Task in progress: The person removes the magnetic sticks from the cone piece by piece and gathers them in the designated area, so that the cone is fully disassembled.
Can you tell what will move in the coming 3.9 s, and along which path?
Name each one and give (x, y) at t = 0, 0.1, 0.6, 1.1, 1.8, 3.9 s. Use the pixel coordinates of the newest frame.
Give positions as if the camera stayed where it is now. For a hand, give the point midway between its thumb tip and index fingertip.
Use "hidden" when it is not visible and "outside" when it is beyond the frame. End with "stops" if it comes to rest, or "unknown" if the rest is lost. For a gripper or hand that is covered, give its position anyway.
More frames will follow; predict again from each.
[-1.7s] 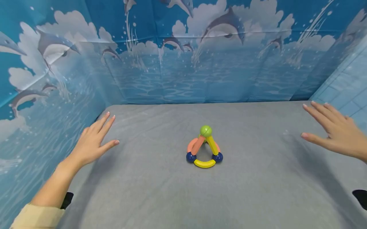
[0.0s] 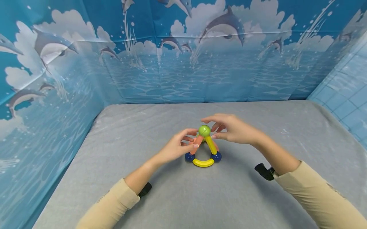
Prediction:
green magnetic ball: (205, 130) (205, 130) (204, 130) (205, 130) (207, 129) (241, 124)
left hand: (203, 137) (206, 136) (209, 135) stops
right hand: (213, 130) (210, 131) (207, 134) (207, 135) (210, 134) (244, 125)

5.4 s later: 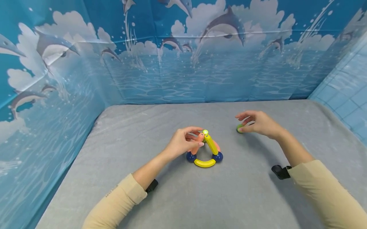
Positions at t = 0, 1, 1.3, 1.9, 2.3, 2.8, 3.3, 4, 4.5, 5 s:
straight yellow magnetic stick: (212, 144) (212, 144) (211, 145) (213, 145) (213, 146) (219, 141) (240, 126) (256, 126) (253, 126) (251, 129)
left hand: (210, 137) (199, 150) stops
right hand: (243, 125) (217, 151) (217, 151) (218, 152) (219, 152) (223, 147) (244, 134) (262, 134) (259, 133) (259, 133)

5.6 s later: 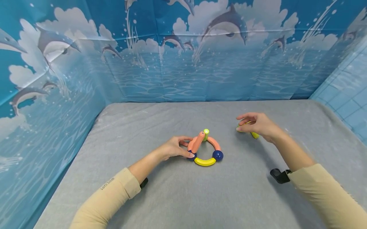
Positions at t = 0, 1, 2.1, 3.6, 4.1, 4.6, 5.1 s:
straight lime magnetic stick: (206, 133) (206, 132) (203, 121) (204, 119) (217, 115) (238, 112) (254, 116)
right hand: (242, 124) (208, 135) (208, 122) (210, 118) (222, 114) (243, 111) (260, 117)

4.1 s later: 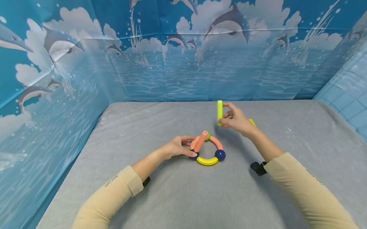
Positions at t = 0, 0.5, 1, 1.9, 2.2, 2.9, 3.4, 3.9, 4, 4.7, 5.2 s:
straight lime magnetic stick: (220, 113) (241, 109) (257, 114) (263, 129) (262, 129) stops
right hand: (225, 112) (246, 110) (263, 116) (268, 130) (267, 130) (270, 126) (257, 122) (232, 129) (225, 132) (202, 144) (200, 142)

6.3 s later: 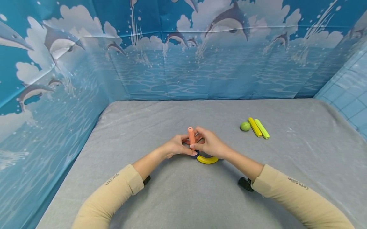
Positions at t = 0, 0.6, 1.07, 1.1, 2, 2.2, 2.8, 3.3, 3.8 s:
straight pink magnetic stick: (192, 137) (191, 136) (197, 129) (198, 129) (234, 119) (244, 119) (272, 121) (274, 130) (269, 129)
right hand: (195, 143) (196, 141) (202, 134) (203, 134) (239, 124) (249, 124) (277, 125) (279, 132) (275, 132)

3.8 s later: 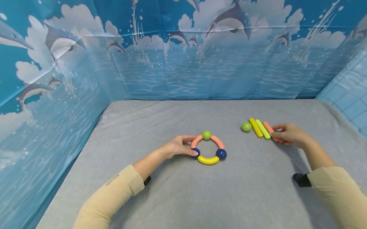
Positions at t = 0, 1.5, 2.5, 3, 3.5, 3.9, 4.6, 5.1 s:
chain of curved magnetic sticks and balls: (208, 160) (208, 160) (209, 161) (209, 161) (208, 167) (207, 171) stops
left hand: (203, 146) (205, 137) (208, 138) (207, 137) (198, 141) (188, 148) (181, 159) (188, 146)
right hand: (276, 132) (229, 129) (209, 136) (211, 134) (223, 135) (233, 141) (241, 150) (243, 151)

